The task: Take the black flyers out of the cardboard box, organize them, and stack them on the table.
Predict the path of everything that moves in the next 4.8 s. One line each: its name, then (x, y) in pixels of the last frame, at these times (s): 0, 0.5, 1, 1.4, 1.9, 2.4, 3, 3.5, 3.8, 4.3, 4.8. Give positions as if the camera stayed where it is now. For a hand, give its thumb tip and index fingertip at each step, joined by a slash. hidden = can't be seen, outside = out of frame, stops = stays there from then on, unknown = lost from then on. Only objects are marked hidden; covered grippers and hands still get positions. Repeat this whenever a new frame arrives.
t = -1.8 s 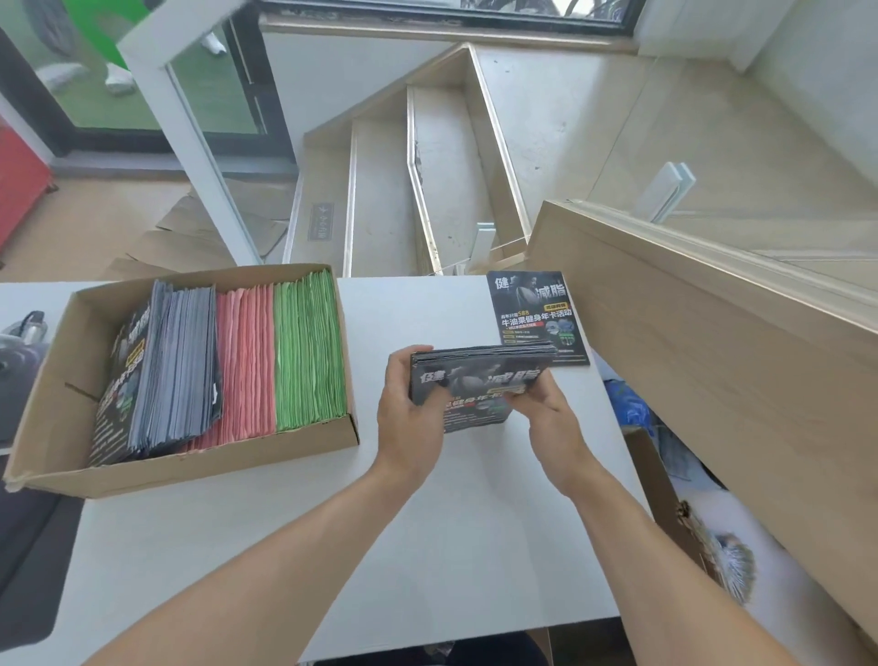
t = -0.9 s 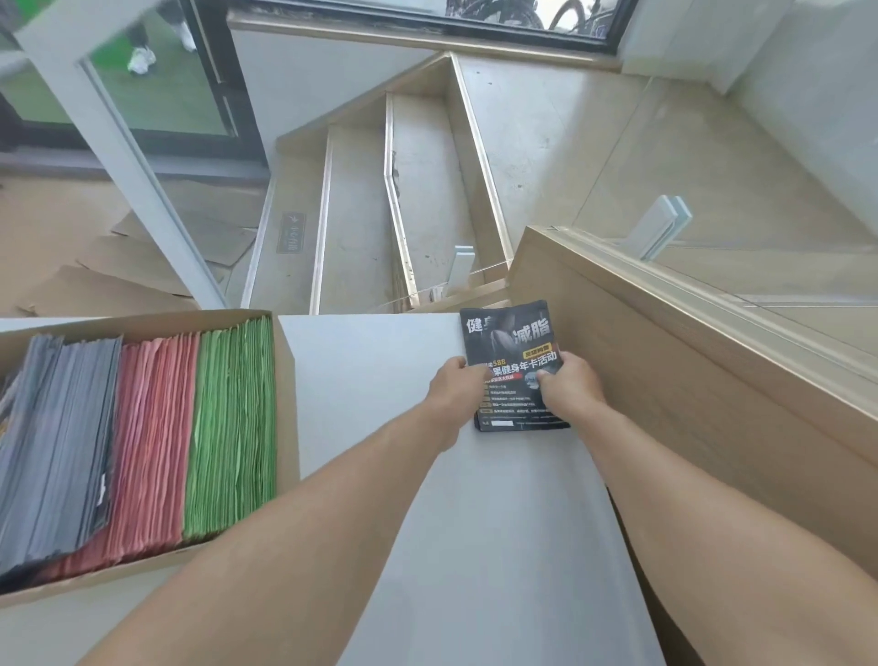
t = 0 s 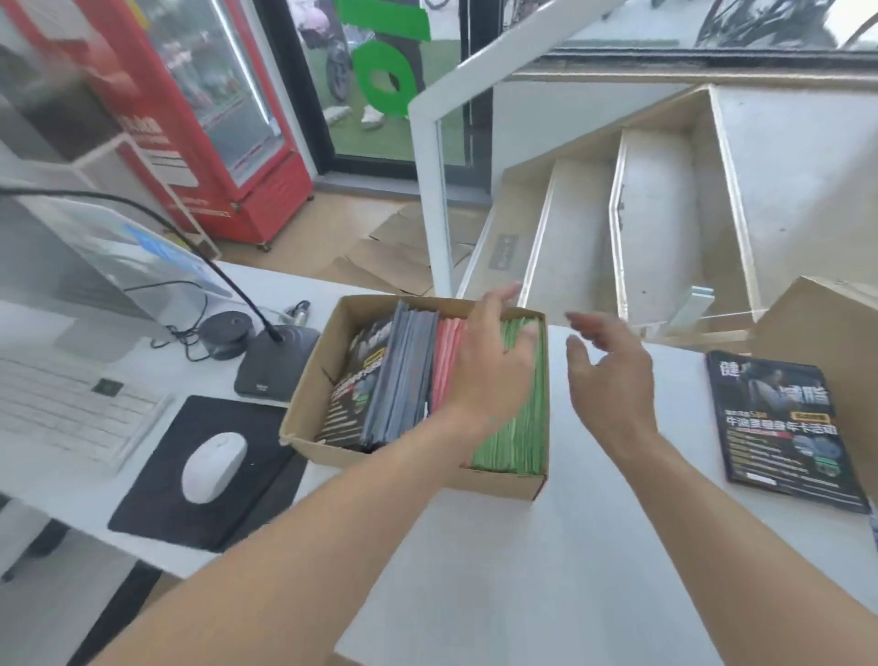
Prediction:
stack of black flyers: hidden (382, 359) (367, 349) (351, 344) (379, 358) (709, 477) (674, 553) (676, 504) (674, 475) (651, 392) (649, 394)
left hand: (534, 327)/(522, 285) (375, 378)/(363, 347) (356, 367)/(356, 345) (341, 371)/(341, 367) (314, 353)/(279, 314) (628, 487)/(638, 444) (642, 529)/(635, 494) (644, 513)/(619, 480) (634, 498)/(621, 454) (624, 398)/(600, 363) (653, 393)/(629, 379)
right hand: (575, 342)/(568, 314) (393, 373)/(407, 350) (358, 356)/(385, 343) (324, 340)/(351, 356) (393, 359)/(384, 339) (729, 527)/(752, 477) (712, 553)/(732, 513) (713, 542)/(720, 495) (695, 525)/(712, 487) (692, 425)/(693, 408) (698, 419)/(703, 424)

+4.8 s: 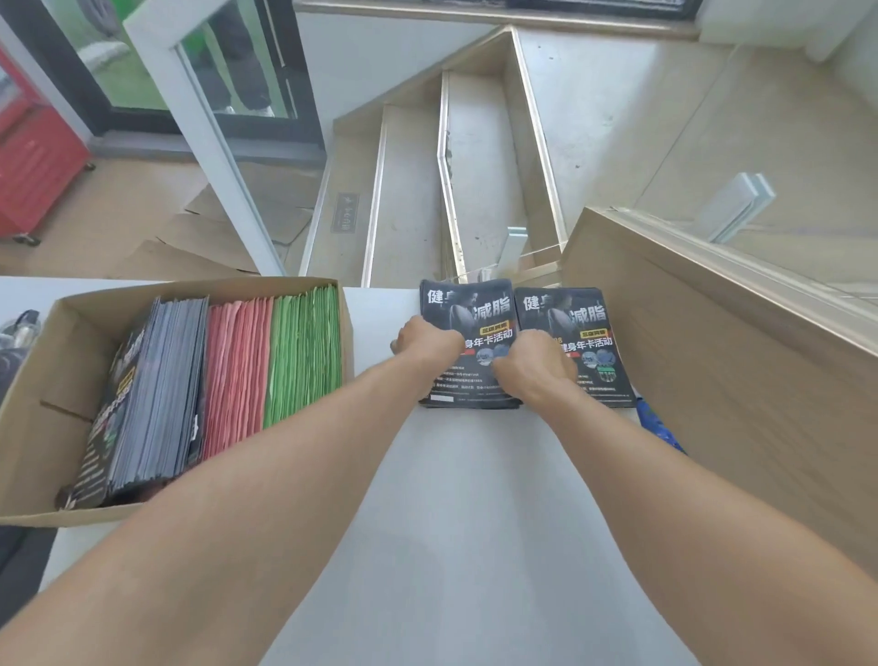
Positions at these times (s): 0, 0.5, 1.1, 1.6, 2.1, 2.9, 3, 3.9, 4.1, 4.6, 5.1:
stack of black flyers: hidden hidden hidden hidden (129, 375) (79, 380) (67, 392) (470, 446) (470, 463) (461, 444) (575, 333)
left hand: (462, 343)/(446, 332) (464, 345)/(430, 332) (481, 342)/(447, 329) (276, 318)/(252, 261) (117, 410)/(90, 348) outside outside (437, 472)/(432, 428) (455, 486)/(421, 421) (438, 425)/(426, 407) (496, 306)/(479, 307)
right hand: (508, 358)/(514, 362) (562, 340)/(598, 326) (572, 350)/(599, 327) (366, 287)/(359, 270) (106, 391)/(168, 370) (58, 425)/(115, 348) (72, 422)/(88, 361) (495, 478)/(490, 433) (485, 487)/(486, 434) (494, 456)/(491, 430) (605, 338)/(602, 325)

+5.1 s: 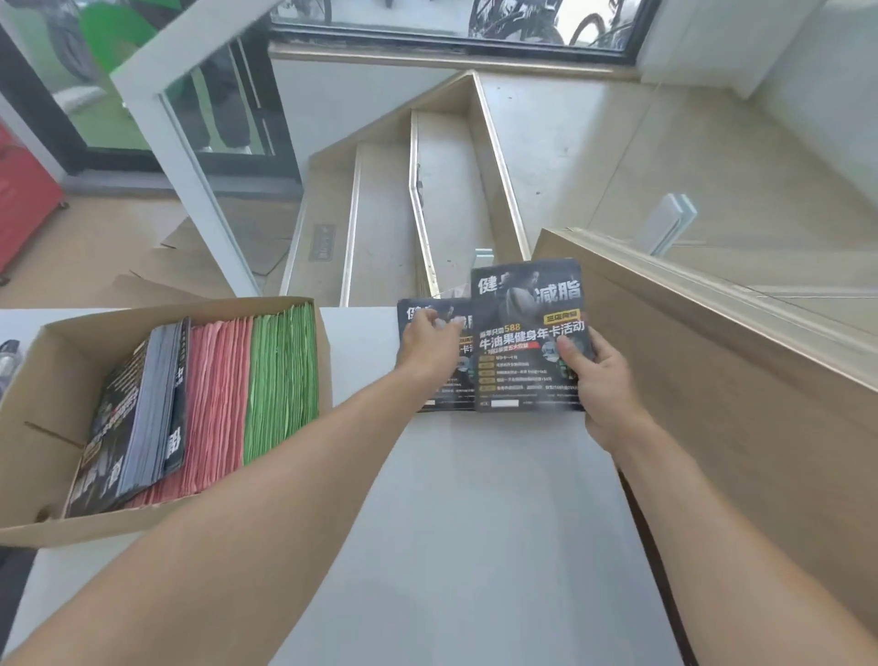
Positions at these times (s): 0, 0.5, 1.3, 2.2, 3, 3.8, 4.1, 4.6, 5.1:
stack of black flyers: hidden hidden hidden (137, 387) (92, 407) (153, 395) (346, 423) (463, 419) (450, 459)
left hand: (459, 315)/(445, 318) (452, 397)/(439, 353) (513, 372)/(506, 355) (134, 367)/(134, 328) outside/(33, 395) (95, 383)/(135, 365) (315, 405)/(330, 418) (433, 468)/(434, 483) (435, 471)/(443, 455)
right hand: (557, 340)/(553, 328) (554, 325)/(551, 325) (551, 343)/(555, 348) (216, 358)/(213, 331) (100, 441)/(154, 366) (225, 432)/(221, 352) (370, 451)/(388, 391) (521, 417)/(502, 384) (472, 460)/(471, 378)

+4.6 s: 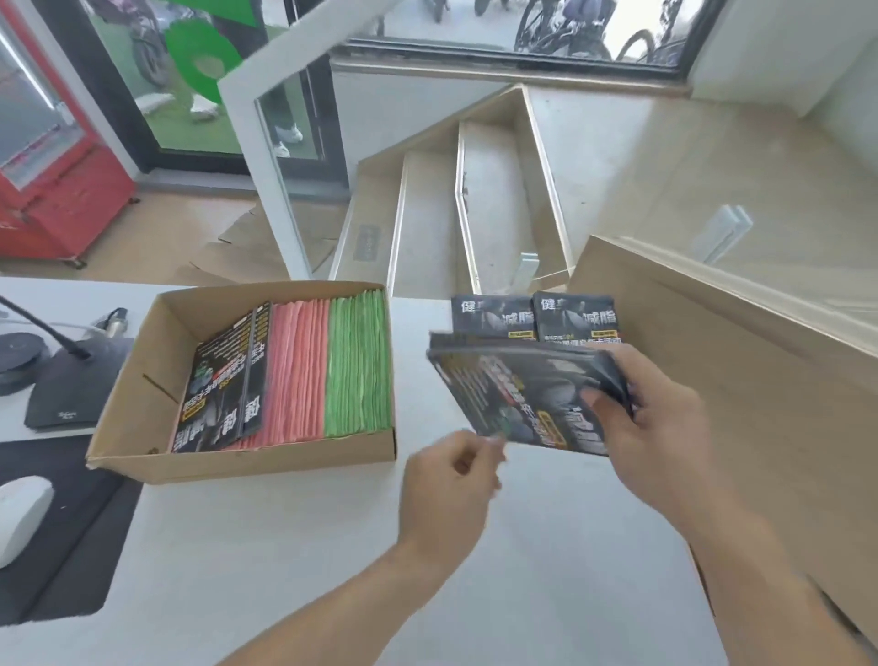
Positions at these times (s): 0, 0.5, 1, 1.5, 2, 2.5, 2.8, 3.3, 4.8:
stack of black flyers: (576, 320) (576, 320) (576, 320) (576, 320) (576, 320) (576, 320) (579, 341) (580, 344) (590, 336)
stack of black flyers: (532, 391) (522, 431) (532, 430) (513, 406) (497, 329) (496, 330) (498, 334) (504, 333) (436, 324)
left hand: (501, 434)/(500, 449) (496, 442)/(507, 426) (514, 449)/(493, 410) (492, 390)/(486, 375) (453, 321)/(453, 307) (463, 326)/(457, 312) (465, 327)/(440, 314) (490, 322)/(471, 326) (166, 381)/(180, 355)
right hand: (585, 392)/(572, 360) (537, 429)/(541, 354) (540, 454)/(536, 421) (530, 427)/(532, 398) (516, 340)/(516, 333) (510, 337)/(527, 335) (569, 319)/(604, 299) (569, 329)/(603, 322) (217, 411)/(233, 358)

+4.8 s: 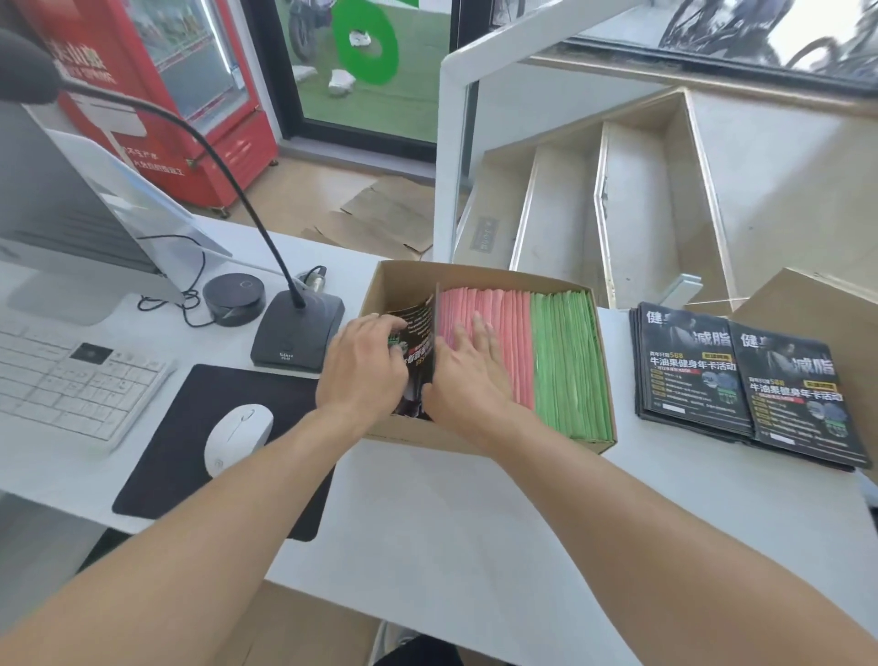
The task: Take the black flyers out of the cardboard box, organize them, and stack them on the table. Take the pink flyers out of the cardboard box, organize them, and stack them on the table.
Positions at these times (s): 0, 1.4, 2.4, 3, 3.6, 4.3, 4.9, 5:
stack of black flyers: (416, 350) (757, 429) (725, 364) (688, 364) stops
stack of pink flyers: hidden (446, 357) (446, 357) (446, 357) (446, 357) (420, 342) (401, 329) (414, 325)
left hand: (392, 345)/(402, 323) (750, 442)/(704, 455) (714, 370)/(701, 344) (700, 370)/(688, 348) (465, 323)/(475, 307) (385, 330)/(404, 321) (353, 309)/(356, 293) (375, 317)/(348, 272)
right hand: (429, 383)/(440, 335) (839, 465)/(864, 387) (783, 394)/(790, 381) (745, 387)/(749, 375) (494, 355)/(492, 321) (424, 368)/(442, 323) (420, 368)/(426, 328) (445, 359)/(432, 319)

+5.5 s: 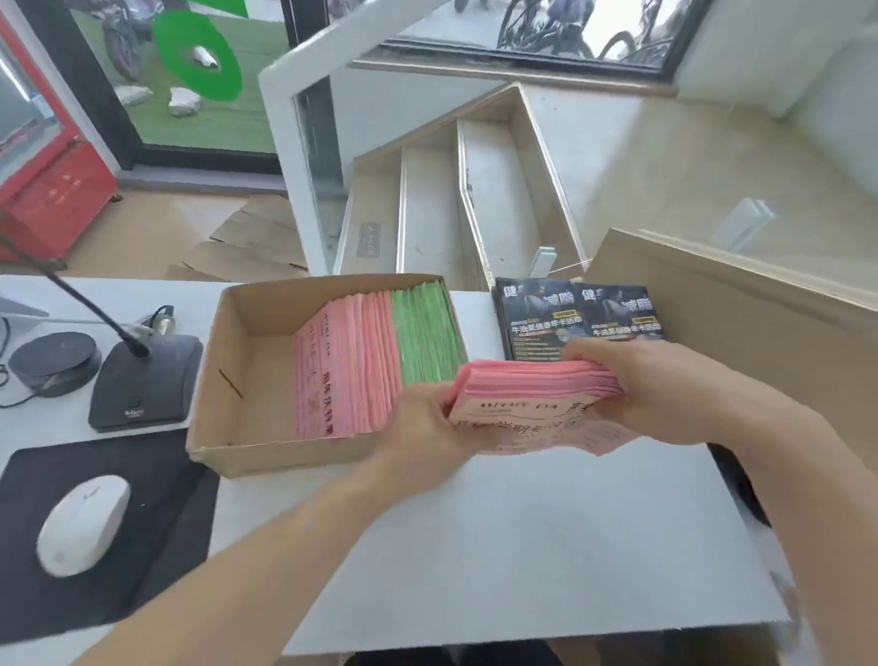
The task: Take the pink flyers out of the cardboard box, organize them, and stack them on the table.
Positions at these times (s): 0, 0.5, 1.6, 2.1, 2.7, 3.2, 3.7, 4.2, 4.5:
stack of pink flyers: (535, 404) (591, 445) (592, 431) (587, 427) (595, 426) (596, 428) (596, 426) (600, 429) (590, 424)
left hand: (508, 437)/(513, 394) (546, 465)/(536, 421) (536, 457)/(526, 412) (535, 438)/(528, 420) (563, 432)/(531, 409) (537, 396)/(530, 405) (551, 398)/(536, 412) (550, 425)/(534, 405) (550, 408)/(524, 389)
right hand: (596, 405)/(565, 379) (640, 459)/(645, 436) (628, 450)/(632, 407) (623, 438)/(632, 418) (634, 429)/(642, 405) (651, 402)/(641, 405) (631, 436)/(635, 399) (636, 415)/(645, 401) (624, 402)/(639, 386)

